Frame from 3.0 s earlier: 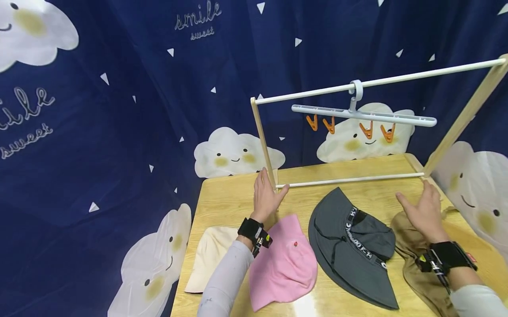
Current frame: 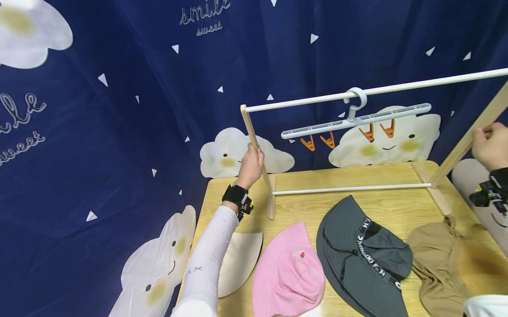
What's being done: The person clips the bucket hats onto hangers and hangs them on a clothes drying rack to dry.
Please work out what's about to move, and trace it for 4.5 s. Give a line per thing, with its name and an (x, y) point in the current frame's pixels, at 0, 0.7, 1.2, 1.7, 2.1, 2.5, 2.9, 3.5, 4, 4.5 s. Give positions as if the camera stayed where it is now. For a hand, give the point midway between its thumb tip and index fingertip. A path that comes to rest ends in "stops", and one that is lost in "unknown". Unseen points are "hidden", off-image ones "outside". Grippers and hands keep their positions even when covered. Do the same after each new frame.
wooden drying rack with white rods: (371, 91) (354, 96) (343, 98) (336, 99) (329, 100) (322, 100) stops
light blue hanger with orange clips: (352, 122) (335, 126) (328, 127) (321, 127) (315, 128) (309, 128) (304, 128) stops
left hand: (260, 147) (247, 150) (243, 152) (238, 152) (234, 152) (229, 153) (227, 153) (226, 166) (235, 211) (241, 236)

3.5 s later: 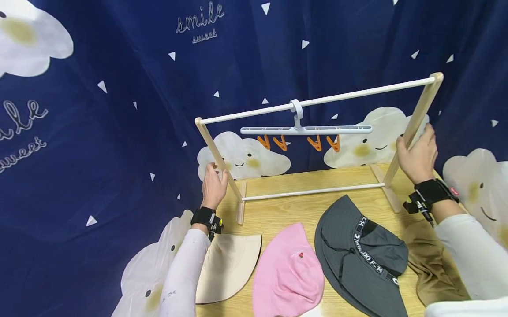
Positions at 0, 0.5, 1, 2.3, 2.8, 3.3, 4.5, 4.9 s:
cream bucket hat: (226, 265) (226, 265) (226, 265) (226, 265) (231, 267) (230, 267) (234, 253) (239, 244)
left hand: (223, 168) (233, 213) (240, 238) (243, 245) (243, 244) (239, 243) (246, 226) (250, 216)
right hand: (414, 130) (392, 131) (355, 137) (332, 139) (334, 138) (331, 141) (331, 137) (332, 136)

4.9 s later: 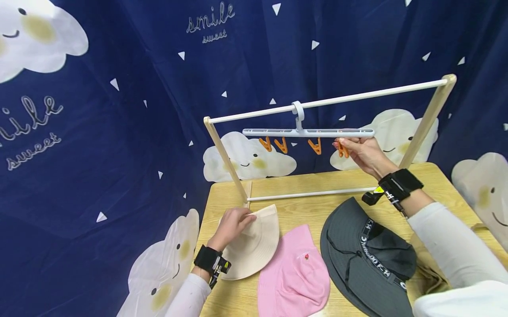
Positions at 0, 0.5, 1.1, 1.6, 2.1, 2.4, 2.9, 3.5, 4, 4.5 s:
cream bucket hat: (251, 244) (261, 237) (276, 229) (288, 221) (302, 211) (307, 205) (316, 199) (321, 193) (321, 190) (329, 192)
left hand: (257, 217) (267, 210) (280, 203) (290, 197) (307, 186) (312, 181) (321, 175) (325, 169) (326, 163) (330, 164)

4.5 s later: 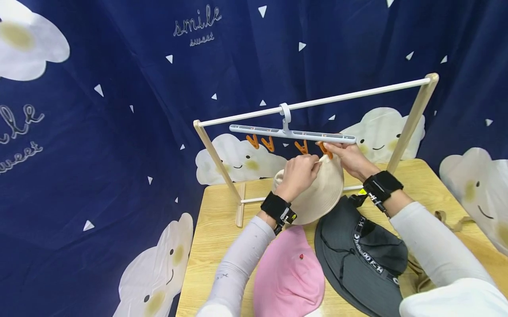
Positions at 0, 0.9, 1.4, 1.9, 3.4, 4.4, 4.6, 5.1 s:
light blue hanger with orange clips: (287, 133) (297, 129) stops
cream bucket hat: (319, 191) (342, 181) (348, 184) (346, 188) (316, 188) stops
left hand: (320, 164) (336, 158) (339, 153) (336, 158) (278, 246) (283, 248) (283, 247) (285, 241)
right hand: (324, 142) (348, 133) (356, 145) (351, 154) (308, 143) (305, 142) stops

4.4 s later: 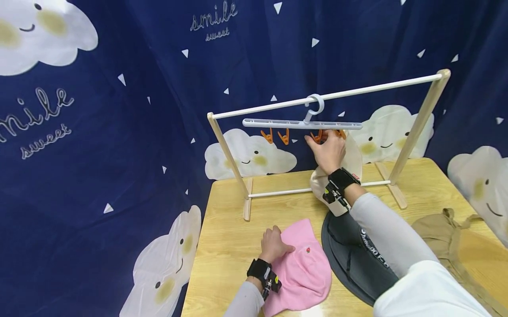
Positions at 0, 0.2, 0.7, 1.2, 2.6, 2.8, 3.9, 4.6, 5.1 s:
pink bucket hat: (298, 268) (298, 267) (298, 267) (295, 266) (294, 245) (293, 236) (292, 198) (313, 197) (317, 198)
left hand: (290, 241) (290, 241) (291, 235) (291, 232) (286, 213) (284, 206) (273, 177) (297, 171) (302, 170)

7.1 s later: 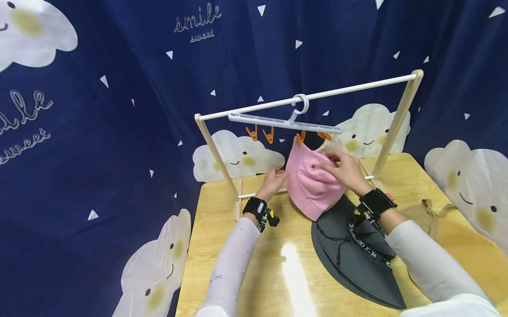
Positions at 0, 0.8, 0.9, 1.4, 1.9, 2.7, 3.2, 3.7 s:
left hand: (288, 169) (272, 138) (272, 137) (276, 136) (274, 132) (278, 135) stops
right hand: (325, 159) (357, 190) (358, 192) (352, 200) (350, 205) (363, 211) (365, 212) (360, 204)

